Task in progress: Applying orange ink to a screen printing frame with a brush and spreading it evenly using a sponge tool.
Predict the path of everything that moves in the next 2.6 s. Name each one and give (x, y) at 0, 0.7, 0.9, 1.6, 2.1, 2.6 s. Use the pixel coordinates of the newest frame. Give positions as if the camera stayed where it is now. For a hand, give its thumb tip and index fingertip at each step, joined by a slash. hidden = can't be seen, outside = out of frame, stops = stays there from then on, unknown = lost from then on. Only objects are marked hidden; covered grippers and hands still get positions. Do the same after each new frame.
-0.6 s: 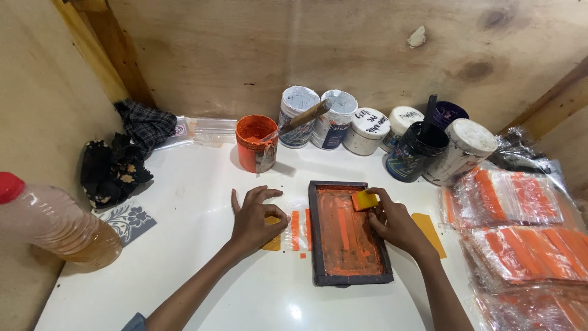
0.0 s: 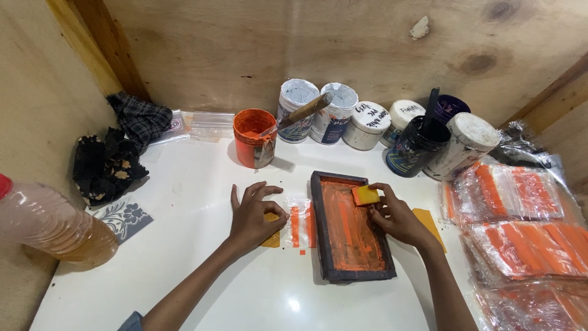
black screen printing frame with orange ink: (352, 226) (374, 208) (368, 211) (334, 209) (312, 193) (316, 193)
yellow sponge squeegee: (366, 195) (392, 185) (389, 188) (359, 181) (335, 167) (337, 167)
clear plastic bag with orange stripes: (296, 226) (289, 208) (267, 198) (246, 164) (247, 167) (303, 204)
left hand: (289, 218)/(284, 219) (264, 196)/(264, 198) (248, 180)/(249, 182) (211, 160)/(219, 153) (213, 163)/(222, 154) (266, 189)/(273, 184)
right hand: (375, 212)/(370, 188) (398, 204)/(399, 180) (394, 204)/(396, 182) (364, 196)/(365, 174) (340, 181)/(340, 161) (355, 202)/(341, 201)

